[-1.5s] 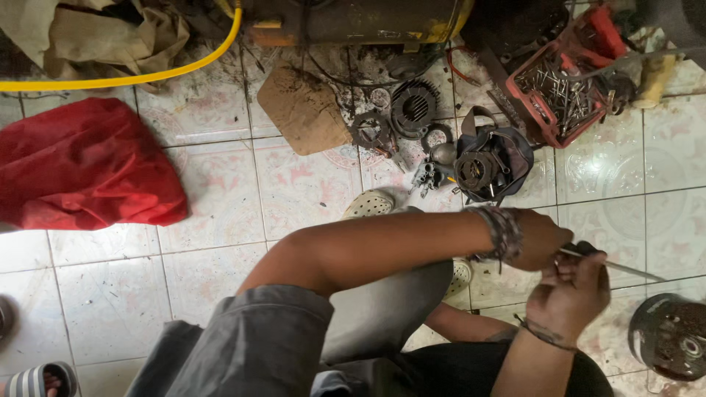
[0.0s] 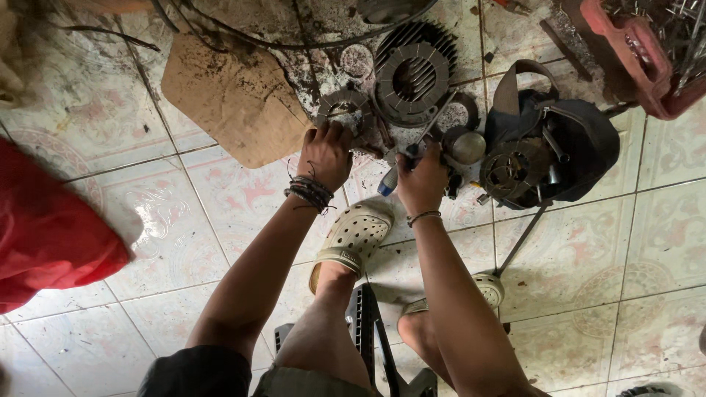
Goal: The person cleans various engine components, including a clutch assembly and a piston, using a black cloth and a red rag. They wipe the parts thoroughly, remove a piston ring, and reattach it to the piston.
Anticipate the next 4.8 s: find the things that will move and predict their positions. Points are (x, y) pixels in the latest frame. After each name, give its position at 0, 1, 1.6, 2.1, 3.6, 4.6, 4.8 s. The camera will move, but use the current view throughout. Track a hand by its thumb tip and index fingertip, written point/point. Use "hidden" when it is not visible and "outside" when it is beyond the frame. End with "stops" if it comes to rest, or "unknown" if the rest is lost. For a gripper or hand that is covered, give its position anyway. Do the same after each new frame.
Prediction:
toothed clutch plate ring: (344, 114) (315, 159) (308, 178) (325, 186) (325, 179) (321, 185) (320, 187)
red rag: (50, 232) (50, 232) (50, 232) (50, 232) (50, 232) (39, 217) (98, 219)
left hand: (349, 155)/(347, 140) (314, 169)/(313, 166) (295, 189)/(298, 191) (322, 199)/(311, 190) (112, 246)/(29, 276) (166, 237)/(157, 245) (233, 237)/(225, 241)
right hand: (399, 157)/(422, 142) (348, 174)/(351, 177) (352, 194)/(356, 198) (362, 200)/(357, 199) (369, 190)/(368, 186) stops

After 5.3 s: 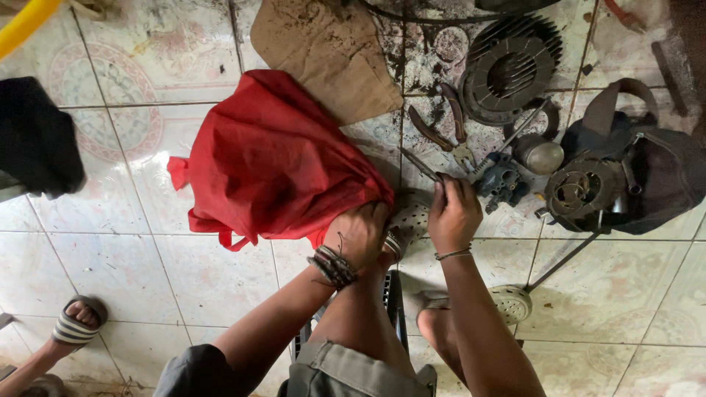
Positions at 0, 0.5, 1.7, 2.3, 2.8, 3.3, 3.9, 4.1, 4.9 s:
toothed clutch plate ring: (422, 167) (429, 168) (420, 176) (433, 207) outside outside outside outside outside
red rag: (281, 163) (208, 158) stops
black cloth: (36, 135) (36, 135) (81, 157) (160, 186) outside outside outside outside outside
left hand: (385, 221)/(380, 217) (116, 186)/(79, 186) (125, 169)/(108, 176) (33, 256)/(27, 242) unknown
right hand: (440, 182)/(441, 175) (441, 186)/(446, 186) (434, 198)/(434, 198) (443, 223)/(443, 210) outside outside (589, 364)/(592, 316) outside outside

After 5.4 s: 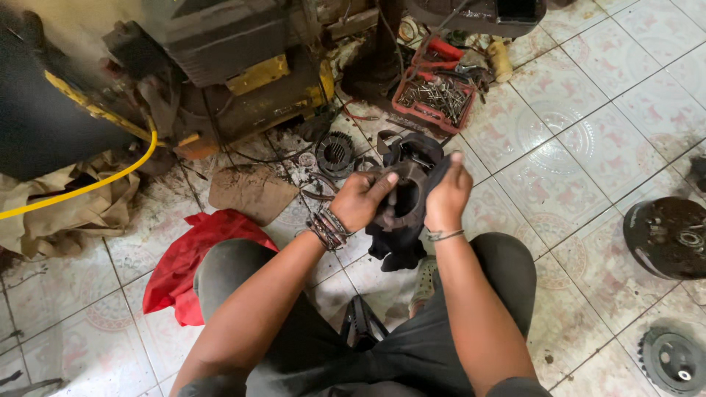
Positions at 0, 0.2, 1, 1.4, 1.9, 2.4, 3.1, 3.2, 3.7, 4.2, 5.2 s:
toothed clutch plate ring: (400, 196) (388, 196) (408, 199) (407, 199) (407, 199) (380, 205) (368, 180) (382, 188) (402, 191) (386, 202) (399, 194)
black cloth: (408, 221) (438, 203) (409, 224) (400, 216) (407, 228) (395, 229) (430, 209) (424, 205) (398, 233) stops
left hand: (396, 175)/(395, 202) (387, 175)/(385, 199) (402, 181)/(407, 206) (398, 185)/(383, 204) (390, 181)/(394, 198) (384, 180)/(385, 193) (336, 146)/(350, 184) (365, 155)/(368, 191) (373, 174)/(383, 189) (392, 176)/(388, 205) (384, 174)/(388, 189)
right hand: (460, 158)/(437, 178) (461, 153)/(448, 156) (455, 151)/(435, 174) (397, 176)/(406, 187) (458, 160)/(437, 171) (395, 170)/(397, 172) (497, 152)/(469, 157) (478, 152)/(461, 149) (446, 159)/(427, 169) (405, 171)/(402, 168) (439, 155)/(427, 165)

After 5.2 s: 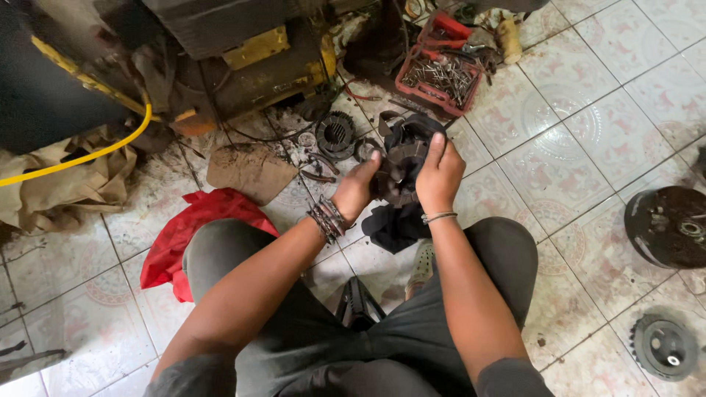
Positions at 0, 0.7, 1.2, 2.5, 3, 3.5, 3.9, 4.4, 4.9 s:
toothed clutch plate ring: (402, 174) (391, 183) (378, 167) (385, 159) (387, 160) (414, 159) (374, 159) (365, 156) (355, 153)
black cloth: (397, 215) (393, 205) (431, 191) (405, 197) (411, 191) (401, 205) (412, 192) (382, 178) (373, 187)
left hand: (386, 153)/(390, 169) (390, 153)/(396, 170) (357, 139)/(362, 163) (360, 132)/(370, 154) (414, 198)/(406, 183) (378, 157)/(372, 141) (348, 131)/(355, 135) (346, 137)/(362, 151) (338, 129)/(347, 133)
right hand: (443, 135)/(431, 145) (416, 141)/(416, 143) (507, 133)/(493, 132) (456, 136)/(439, 151) (445, 145)/(419, 147) (465, 145)/(443, 158) (481, 143)/(460, 143) (369, 185)/(364, 170) (388, 168)/(386, 149)

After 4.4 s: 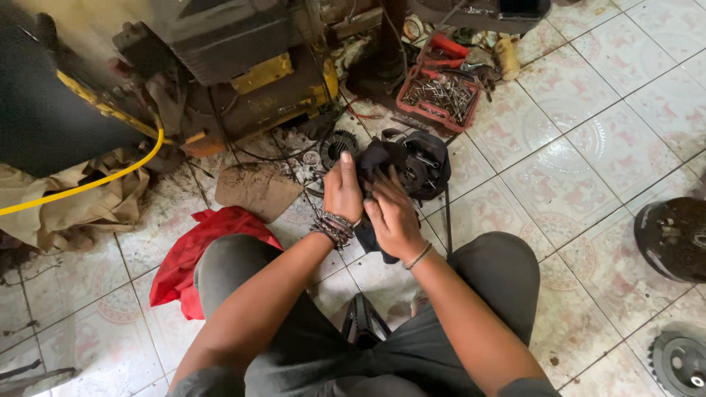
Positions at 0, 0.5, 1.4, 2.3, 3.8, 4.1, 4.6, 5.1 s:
toothed clutch plate ring: (361, 172) (352, 169) (360, 156) (368, 154) hidden hidden (377, 152) (378, 198)
black cloth: (377, 193) (370, 202) (414, 202) (393, 181) (376, 188) (390, 191) (387, 185) (398, 187)
left hand: (342, 154)/(359, 167) (334, 147)/(344, 150) (336, 148)/(341, 146) (357, 160)/(360, 166) (369, 183)/(373, 189) (366, 176)/(369, 175) (375, 173)/(382, 180) (367, 178)/(363, 189)
right hand: (364, 200)/(360, 186) (383, 183)/(382, 165) (475, 165)/(468, 155) (386, 181)/(389, 154) (367, 195)/(364, 171) (389, 179)/(393, 158) (398, 174)/(419, 148) (417, 165)/(423, 160)

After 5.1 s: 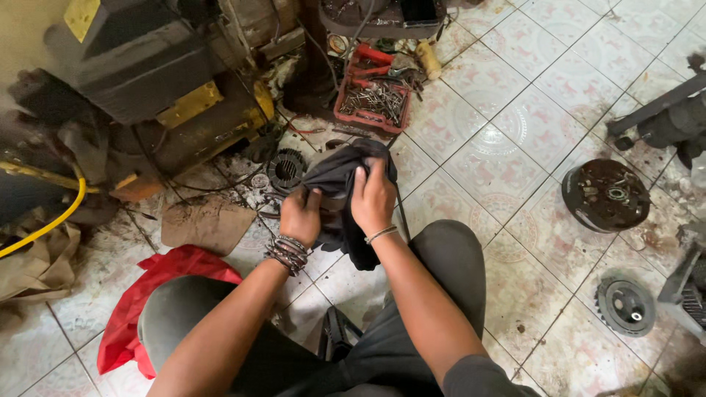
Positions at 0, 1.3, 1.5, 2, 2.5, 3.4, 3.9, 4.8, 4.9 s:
toothed clutch plate ring: (331, 207) (344, 206) (340, 208) (321, 196) (352, 177) (361, 197) (259, 172) (108, 329) (139, 333)
black cloth: (347, 193) (352, 215) (362, 210) (339, 227) (376, 207) (360, 230) (369, 216) (327, 268) (327, 268)
left hand: (316, 189)/(315, 201) (327, 203)/(323, 205) (328, 220)/(329, 215) (333, 208)/(331, 217) (321, 196)/(340, 183) (343, 223)/(350, 213) (246, 187)/(247, 185) (96, 335)/(101, 332) (123, 338)/(133, 336)
right hand: (361, 170)/(366, 163) (398, 161)/(382, 163) (412, 158)/(396, 165) (340, 181)/(344, 188) (427, 167)/(406, 159) (397, 160)/(387, 162) (390, 168)/(383, 163) (206, 312)/(240, 279) (227, 301)/(240, 292)

